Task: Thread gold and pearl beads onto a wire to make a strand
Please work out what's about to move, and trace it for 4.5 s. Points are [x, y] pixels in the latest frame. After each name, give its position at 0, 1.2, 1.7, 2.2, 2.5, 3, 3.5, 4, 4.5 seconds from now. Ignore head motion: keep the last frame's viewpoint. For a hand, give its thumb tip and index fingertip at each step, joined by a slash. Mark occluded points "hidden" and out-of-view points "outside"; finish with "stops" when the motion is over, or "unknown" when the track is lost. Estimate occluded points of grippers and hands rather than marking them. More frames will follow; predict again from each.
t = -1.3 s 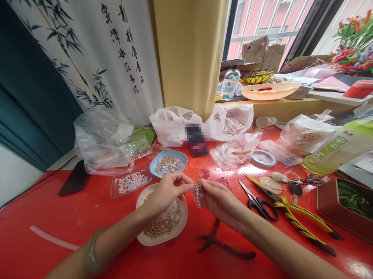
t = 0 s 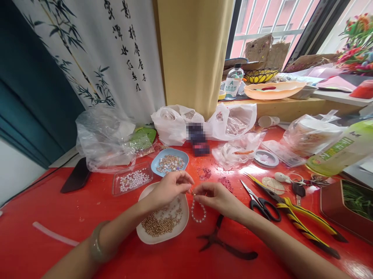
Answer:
pearl and gold bead strand: [198, 208] [204, 208] [203, 216] [190, 207] [194, 207] [197, 205] [196, 210] [191, 195] [166, 184]
left hand: [193, 185]/[194, 184] [198, 196]/[204, 194] [199, 192]/[198, 195] [198, 185]/[196, 191] [198, 187]/[195, 192] [198, 188]/[196, 192] [196, 190]/[197, 193] [197, 183]/[200, 176] [174, 169]/[176, 173]
right hand: [196, 197]/[193, 199] [199, 195]/[199, 198] [197, 202]/[196, 205] [197, 191]/[198, 193] [194, 196]/[196, 194] [195, 196]/[197, 198] [206, 195]/[205, 197] [192, 177]/[195, 180] [185, 175]/[187, 178]

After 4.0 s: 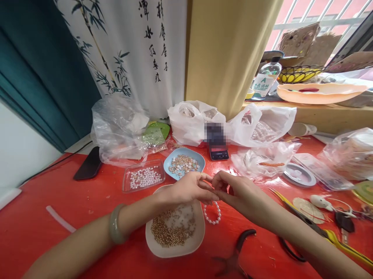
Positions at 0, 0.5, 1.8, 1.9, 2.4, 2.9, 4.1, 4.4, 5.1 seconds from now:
pearl and gold bead strand: [212, 212] [186, 198] [164, 188] [163, 188] [162, 187] [191, 211] [191, 216] [192, 212] [192, 211]
left hand: [221, 199]/[222, 189] [197, 181]/[199, 186] [174, 173]/[173, 174] [174, 173]/[173, 174] [174, 171]/[173, 174] [191, 191]/[192, 193] [200, 203]/[199, 207] [175, 171]/[176, 172] [156, 167]/[160, 170]
right hand: [213, 190]/[218, 193] [210, 190]/[213, 195] [185, 171]/[185, 175] [184, 172]/[184, 175] [184, 173]/[182, 176] [205, 183]/[203, 178] [201, 200]/[201, 207] [203, 190]/[204, 196] [204, 184]/[204, 189]

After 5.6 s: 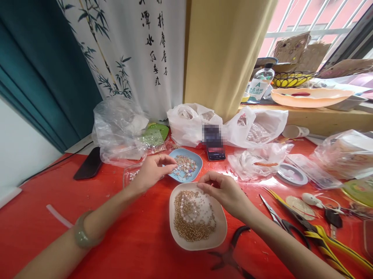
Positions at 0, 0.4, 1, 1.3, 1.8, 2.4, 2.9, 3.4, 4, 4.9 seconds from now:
pearl and gold bead strand: [188, 207] [189, 207] [189, 208] [189, 208] [189, 209] [189, 208] [198, 213] [195, 215] [189, 207] [191, 209]
left hand: [176, 166]/[175, 165] [190, 180]/[190, 178] [192, 187]/[191, 184] [193, 189]/[190, 185] [196, 195]/[192, 189] [197, 198]/[192, 196] [202, 210]/[202, 212] [197, 216]/[208, 213] [184, 193]/[187, 197] [181, 194]/[180, 199]
right hand: [199, 184]/[200, 189] [202, 185]/[201, 191] [200, 190]/[198, 195] [195, 195]/[195, 197] [203, 202]/[197, 206] [201, 200]/[199, 207] [203, 206]/[205, 209] [206, 213]/[193, 211] [210, 196]/[208, 202] [205, 206]/[204, 208]

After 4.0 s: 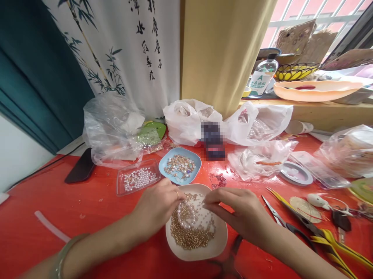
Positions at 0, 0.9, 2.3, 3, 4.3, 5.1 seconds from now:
pearl and gold bead strand: [186, 214] [189, 214] [200, 223] [195, 204] [187, 216] [184, 211]
left hand: [181, 197]/[185, 201] [178, 197]/[177, 203] [192, 210]/[197, 216] [182, 203]/[187, 205] [205, 198]/[202, 200] [202, 195]/[202, 196]
right hand: [208, 202]/[207, 208] [204, 212]/[202, 214] [207, 211]/[197, 218] [212, 198]/[210, 199] [215, 196]/[208, 197] [207, 206]/[211, 206]

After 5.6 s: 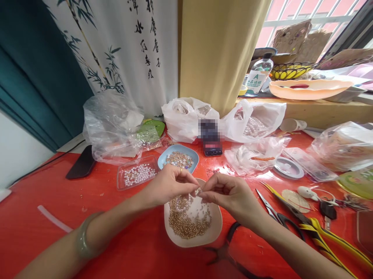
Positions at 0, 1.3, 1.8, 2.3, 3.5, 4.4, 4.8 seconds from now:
pearl and gold bead strand: [182, 201] [195, 209] [193, 213] [189, 209] [156, 184] [151, 178] [169, 204]
small black pliers: [230, 250] [230, 250] [230, 250] [230, 250] [230, 250] [244, 200] [226, 198]
left hand: [197, 187]/[200, 190] [204, 188]/[207, 193] [209, 193]/[214, 196] [207, 187]/[208, 191] [181, 156]/[182, 155] [173, 149]/[173, 148] [199, 180]/[198, 180]
right hand: [201, 195]/[206, 195] [203, 193]/[201, 179] [206, 192]/[205, 185] [206, 186]/[205, 183] [234, 260]/[223, 218] [255, 207]/[231, 197] [229, 203]/[215, 193]

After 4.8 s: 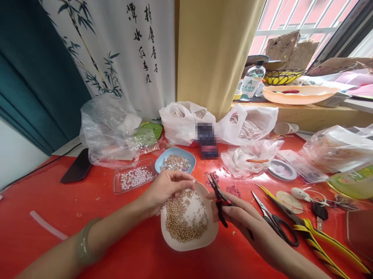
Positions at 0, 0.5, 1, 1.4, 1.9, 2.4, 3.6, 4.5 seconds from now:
small black pliers: [221, 200] [219, 209] [217, 206] [217, 206] [217, 205] [217, 205] [222, 215] [224, 215]
left hand: [195, 182]/[194, 182] [199, 192]/[198, 192] [199, 193]/[198, 192] [200, 193]/[200, 191] [200, 193]/[199, 190] [200, 194]/[199, 192] [201, 191]/[201, 190] [202, 192]/[201, 191]
right hand: [224, 205]/[211, 195] [219, 217]/[214, 225] [218, 217]/[208, 217] [217, 215]/[207, 215] [217, 215]/[207, 214] [218, 216]/[208, 216] [226, 215]/[211, 221] [226, 211]/[216, 223]

